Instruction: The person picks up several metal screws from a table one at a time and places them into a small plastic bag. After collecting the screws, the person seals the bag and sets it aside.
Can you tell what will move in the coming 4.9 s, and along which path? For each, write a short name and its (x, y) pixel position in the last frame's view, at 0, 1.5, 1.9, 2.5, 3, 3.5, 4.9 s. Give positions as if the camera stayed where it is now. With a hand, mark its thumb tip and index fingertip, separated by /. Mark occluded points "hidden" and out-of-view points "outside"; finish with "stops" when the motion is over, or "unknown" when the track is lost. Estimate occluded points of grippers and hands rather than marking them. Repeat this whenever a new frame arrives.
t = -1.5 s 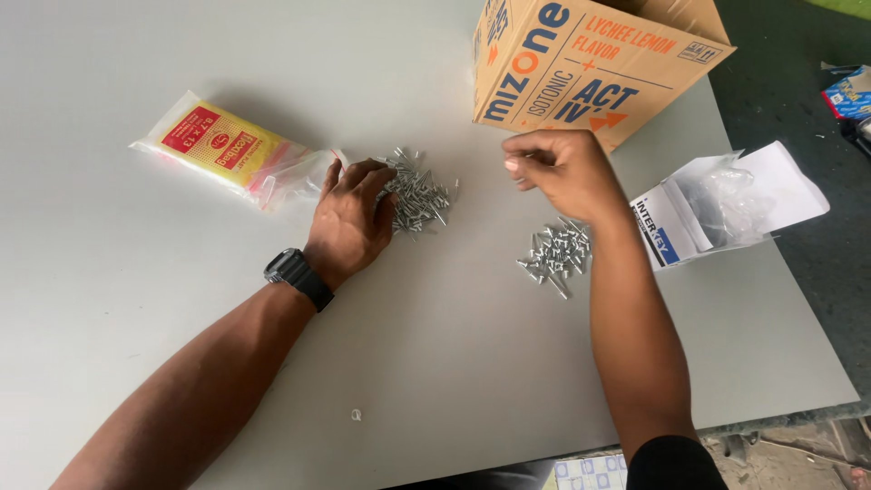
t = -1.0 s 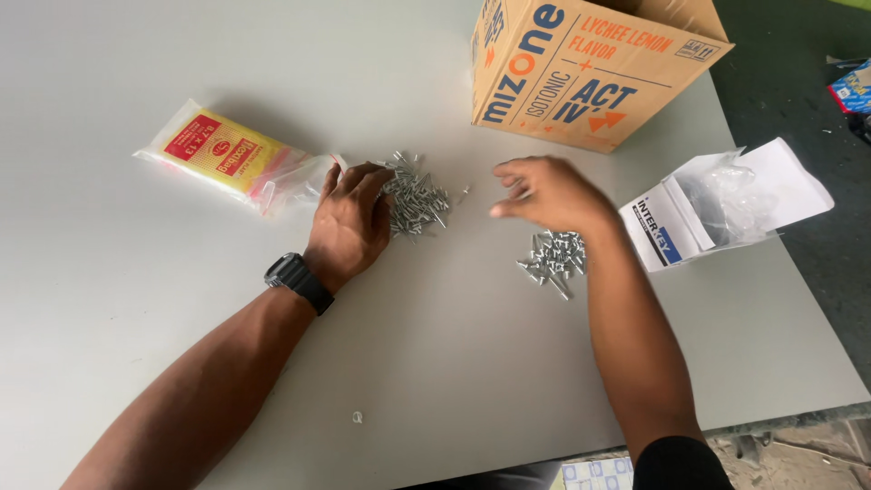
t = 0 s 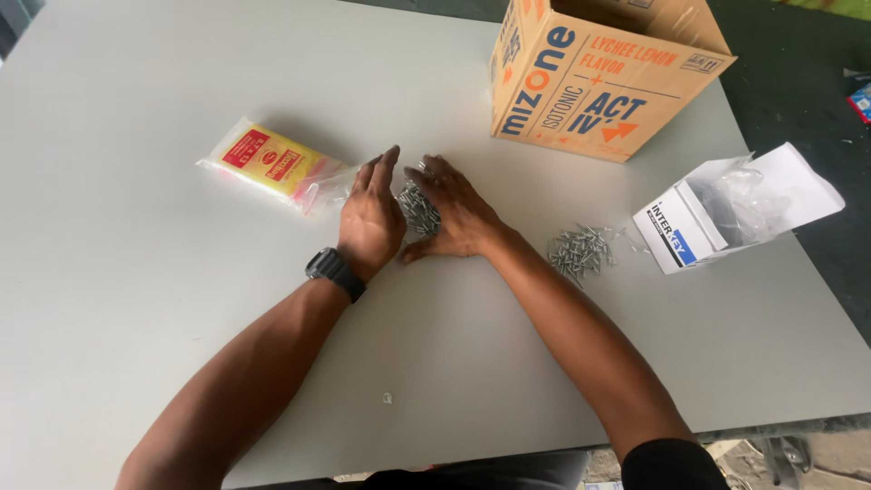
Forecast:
small clear zip bag: (338, 185) (370, 203) (397, 212) stops
left hand: (386, 195)/(394, 149) (392, 221)/(397, 175) (397, 233)/(416, 166) (400, 232)/(420, 172) (421, 235)/(428, 162) (422, 229)/(415, 174) (414, 236)/(410, 192)
right hand: (408, 246)/(411, 182) (409, 218)/(410, 187) (421, 218)/(408, 215) (418, 209)/(421, 200) (416, 218)/(406, 204) (419, 205)/(403, 205) (434, 225)/(432, 205)

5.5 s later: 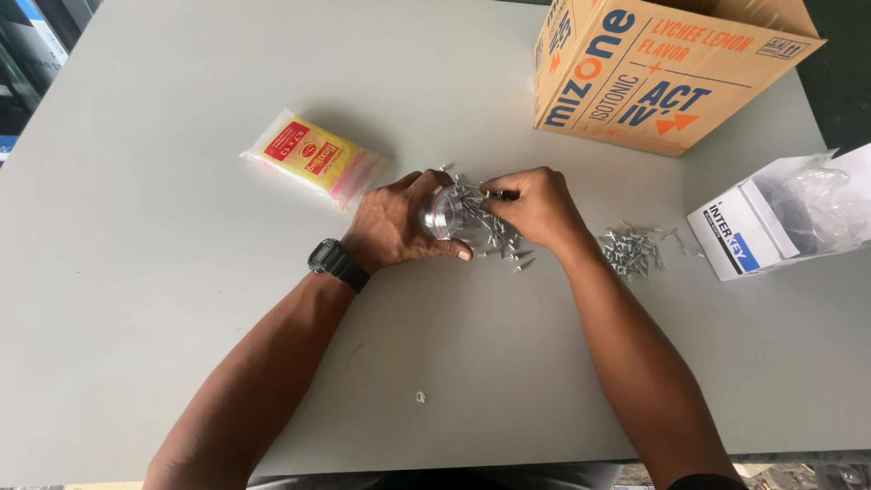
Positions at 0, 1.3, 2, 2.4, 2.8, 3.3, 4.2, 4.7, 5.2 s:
small clear zip bag: (440, 214) (447, 208) (447, 213) (369, 157) (384, 166) (417, 182) (408, 175) (426, 189) (439, 202)
pile of silver metal screws: (485, 218) (484, 227) (490, 245) (458, 203) (446, 211) (449, 224) (461, 216) (473, 237) (480, 236)
left hand: (472, 257)/(453, 176) (474, 238)/(443, 185) (478, 226)/(444, 179) (406, 141)/(379, 137) (445, 181)/(409, 158) (443, 165)/(415, 157) (458, 197)/(416, 165) (470, 210)/(430, 174) (474, 232)/(441, 185)
right hand: (489, 201)/(487, 185) (475, 214)/(460, 174) (468, 177)/(482, 162) (425, 258)/(438, 177) (424, 263)/(444, 176) (423, 238)/(433, 192) (438, 243)/(440, 213) (460, 216)/(456, 211) (483, 190)/(486, 169)

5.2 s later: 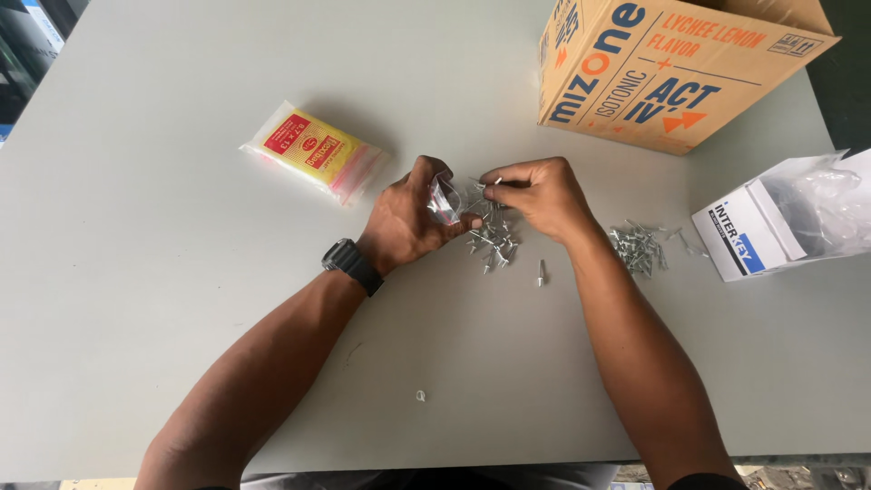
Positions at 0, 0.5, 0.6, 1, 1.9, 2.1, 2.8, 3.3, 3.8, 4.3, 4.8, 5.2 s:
small clear zip bag: (442, 197) (447, 199) (445, 197) (444, 196) (437, 191) (422, 179) (393, 164) (411, 170) (415, 173) (417, 173) (423, 175) (417, 171)
pile of silver metal screws: (494, 229) (494, 229) (494, 229) (494, 229) (494, 229) (494, 229) (443, 210) (466, 229) (481, 231) (481, 231) (481, 231) (470, 229)
left hand: (478, 228)/(445, 180) (482, 215)/(438, 174) (479, 212)/(436, 174) (478, 216)/(440, 175) (471, 196)/(432, 169) (459, 175)/(421, 158) (427, 147)/(396, 144) (463, 178)/(421, 157) (461, 178)/(420, 159) (464, 172)/(428, 158) (465, 188)/(440, 172) (437, 151)/(415, 149)
right hand: (488, 185)/(491, 164) (466, 173)/(473, 155) (462, 177)/(465, 160) (474, 192)/(457, 170) (486, 187)/(489, 163) (478, 247)/(500, 183) (426, 241)/(424, 210) (492, 211)/(475, 191) (542, 223)/(534, 223) (559, 298)/(547, 219) (503, 268)/(509, 232) (469, 294)/(496, 184)

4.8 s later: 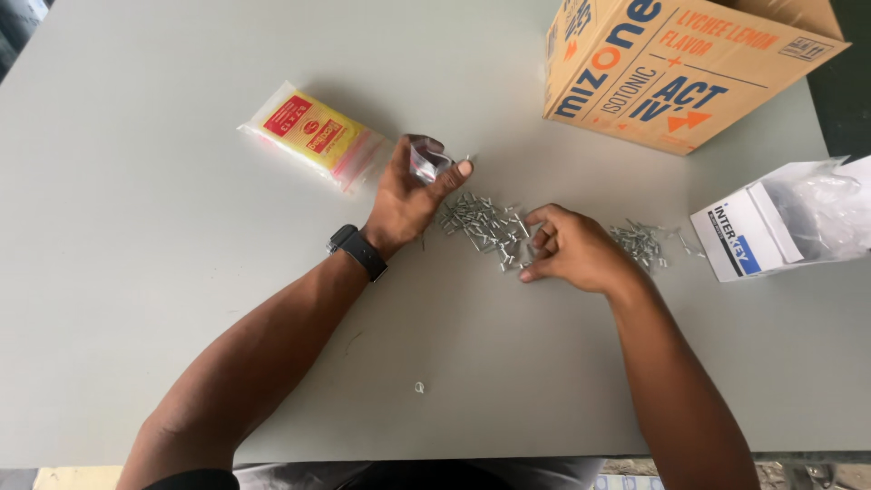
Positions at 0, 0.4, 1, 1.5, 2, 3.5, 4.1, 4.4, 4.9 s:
small clear zip bag: (429, 165) (423, 161) (393, 148) (383, 151) (439, 176) (461, 193) (462, 194) (415, 157) (443, 171)
pile of silver metal screws: (486, 225) (474, 221) (429, 218) (426, 207) (476, 235) (510, 231) (510, 231) (510, 231) (483, 216)
left hand: (472, 179)/(445, 162) (445, 140)/(421, 138) (430, 130)/(407, 133) (423, 134)/(402, 134) (474, 191)/(442, 156) (492, 218)/(461, 168) (486, 194)/(457, 163) (437, 144)/(406, 132) (479, 181)/(460, 154)
right hand: (505, 262)/(512, 226) (471, 288)/(502, 177) (386, 237)/(400, 171) (431, 212)/(430, 206) (457, 242)/(458, 229) (489, 194)/(478, 164) (507, 166)/(510, 144) (505, 279)/(510, 187) (469, 227)/(466, 202)

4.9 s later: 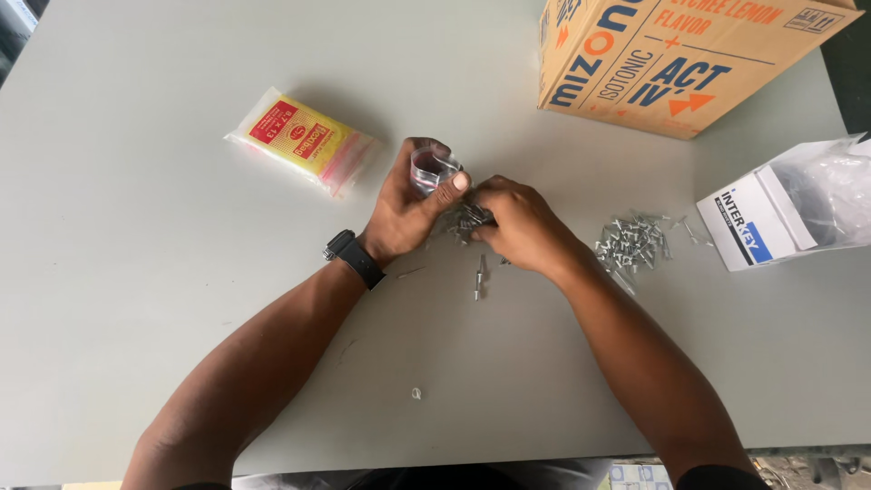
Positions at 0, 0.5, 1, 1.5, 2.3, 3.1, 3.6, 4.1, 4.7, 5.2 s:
small clear zip bag: (433, 171) (431, 171) (439, 184) (456, 195) (452, 197) (413, 167) (409, 165) (385, 160) stops
pile of silver metal screws: (468, 220) (456, 223) (493, 235) (491, 253) (491, 253) (491, 253) (491, 253) (433, 236) (431, 237) (459, 236)
left hand: (469, 181)/(451, 153) (459, 173)/(445, 155) (485, 211)/(450, 167) (494, 217)/(455, 169) (489, 218)/(457, 175) (474, 190)/(448, 159) (439, 147)/(416, 142) (420, 137)/(393, 131) (421, 141)/(397, 138) (437, 156)/(407, 142)
right hand: (464, 227)/(460, 202) (448, 226)/(448, 220) (493, 169)/(496, 151) (475, 173)/(472, 159) (483, 192)/(476, 160) (494, 241)/(498, 225) (459, 314)/(458, 180) (397, 274)/(416, 196) (418, 241)/(420, 229) (453, 232)/(446, 200)

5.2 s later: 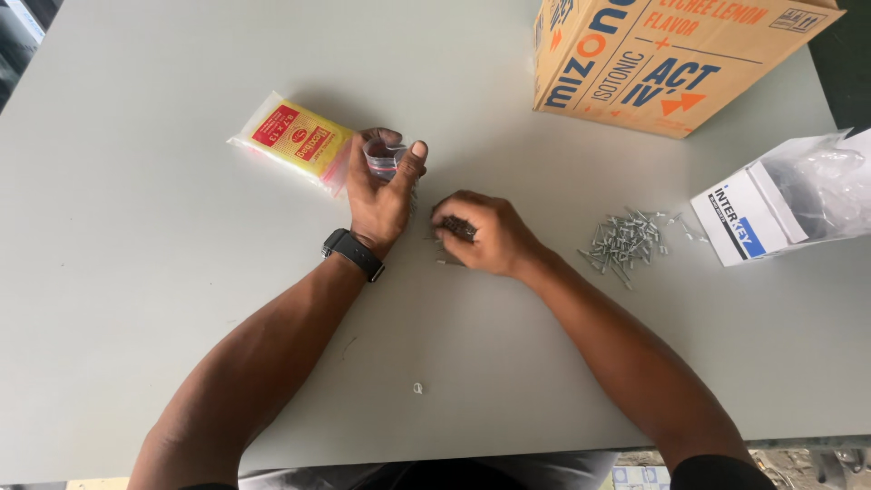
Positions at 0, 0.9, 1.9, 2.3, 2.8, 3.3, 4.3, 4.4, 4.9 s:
small clear zip bag: (386, 161) (422, 173) (451, 197) (447, 200) (405, 163) (435, 181) (414, 169) (420, 173) (437, 180)
pile of silver metal screws: (456, 229) (451, 226) (470, 192) (469, 237) (469, 237) (460, 217) (452, 223) (451, 227) (465, 219)
left hand: (434, 153)/(404, 141) (467, 189)/(434, 157) (487, 218)/(454, 173) (483, 214)/(457, 170) (438, 154)/(406, 141) (475, 193)/(447, 166) (461, 177)/(428, 156) (462, 177)/(430, 156) (475, 196)/(445, 161)
right hand: (451, 227)/(444, 196) (469, 217)/(460, 215) (468, 182)/(463, 165) (462, 175)/(450, 166) (494, 275)/(509, 205) (434, 240)/(460, 222) (450, 244)/(446, 232) (450, 242)/(447, 234) (489, 196)/(482, 186)

